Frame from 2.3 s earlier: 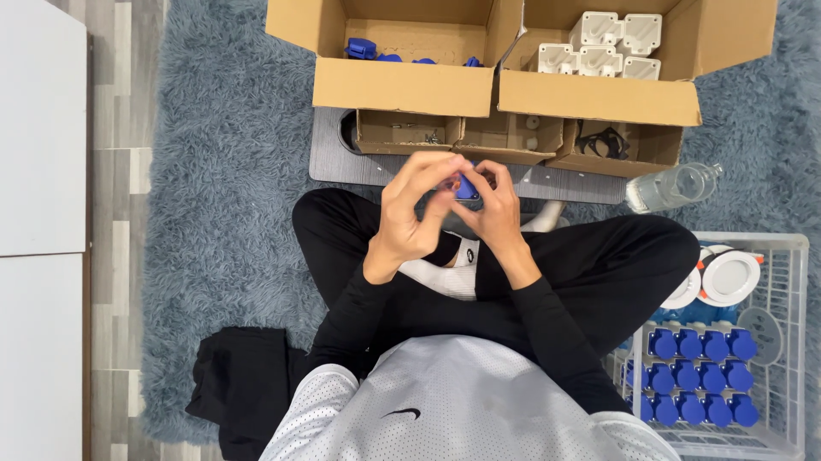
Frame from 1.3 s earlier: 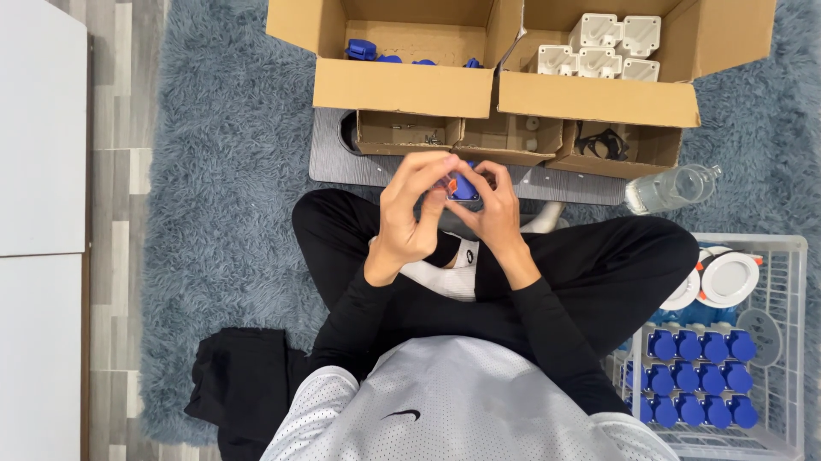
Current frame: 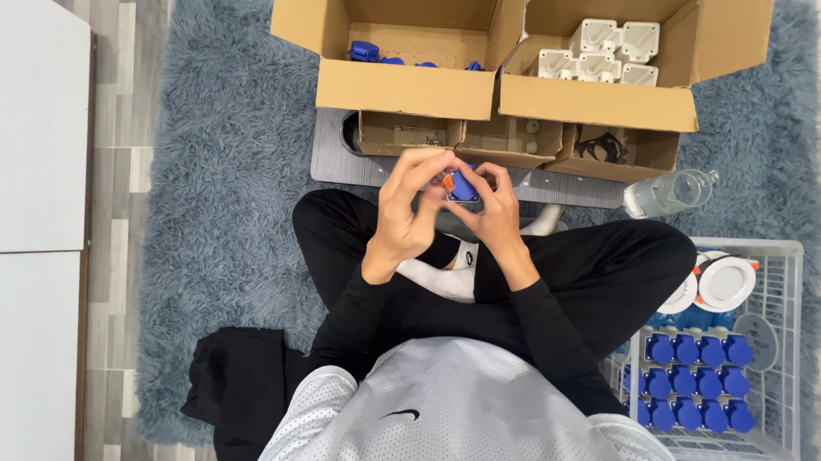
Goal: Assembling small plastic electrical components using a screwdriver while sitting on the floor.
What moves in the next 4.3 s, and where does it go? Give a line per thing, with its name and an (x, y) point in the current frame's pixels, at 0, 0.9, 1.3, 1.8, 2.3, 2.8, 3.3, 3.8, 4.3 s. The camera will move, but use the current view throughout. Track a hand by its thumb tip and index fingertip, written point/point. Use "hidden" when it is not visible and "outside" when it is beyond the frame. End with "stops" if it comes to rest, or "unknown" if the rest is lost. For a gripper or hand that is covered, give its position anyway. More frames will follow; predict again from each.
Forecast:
orange-handled screwdriver: (446, 182) (446, 177) (458, 180) (477, 298) (476, 339) (450, 340) stops
white socket with blue cap: (463, 186) (464, 183) (468, 187) (463, 183) (478, 198) (470, 247) (459, 258) (467, 256) (461, 260)
left hand: (442, 188)/(452, 155) (448, 188)/(448, 148) (467, 187)/(459, 144) (479, 315)/(505, 272) (480, 347)/(499, 328) (427, 228)/(451, 231) (449, 262)/(450, 230) (458, 279)/(458, 236) (454, 256)/(458, 234)
right hand: (448, 198)/(462, 168) (446, 197)/(462, 166) (448, 197)/(463, 174) (441, 198)/(465, 161) (465, 215)/(504, 171) (465, 264)/(477, 226) (453, 287)/(466, 233) (471, 266)/(475, 233) (465, 281)/(470, 240)

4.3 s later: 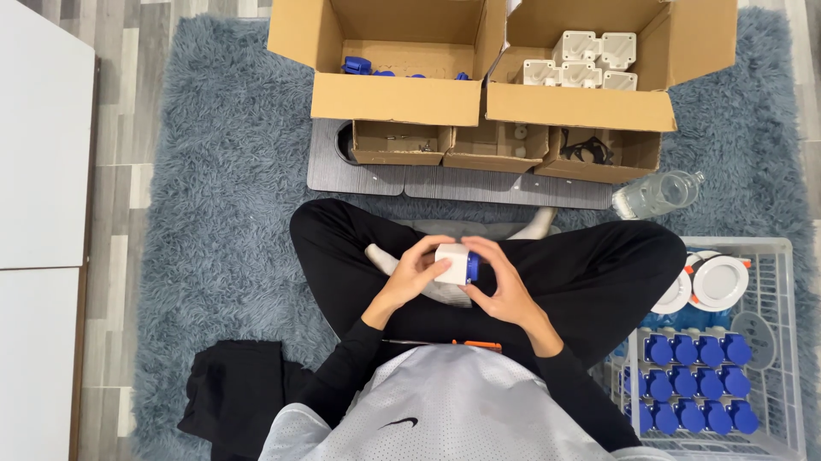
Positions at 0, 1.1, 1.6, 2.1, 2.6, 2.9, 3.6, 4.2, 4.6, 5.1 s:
white socket with blue cap: (457, 265) (457, 267) (465, 265) (466, 263) (460, 270) (467, 266) (480, 276) (753, 336) (659, 345) (652, 368)
left hand: (450, 261)/(453, 240) (457, 270)/(461, 246) (468, 291)/(465, 247) (463, 286)/(462, 247) (453, 269)/(458, 244) (464, 290)/(464, 249) (426, 261)/(430, 244) (337, 248)/(330, 248) (320, 251)/(308, 247) (311, 251)/(303, 243)
right hand: (461, 285)/(464, 244) (459, 285)/(464, 243) (470, 270)/(470, 243) (475, 266)/(475, 238) (461, 289)/(463, 256) (478, 264)/(476, 237) (477, 287)/(481, 256) (731, 339)/(761, 329) (634, 339)/(650, 325) (636, 363)/(637, 349)

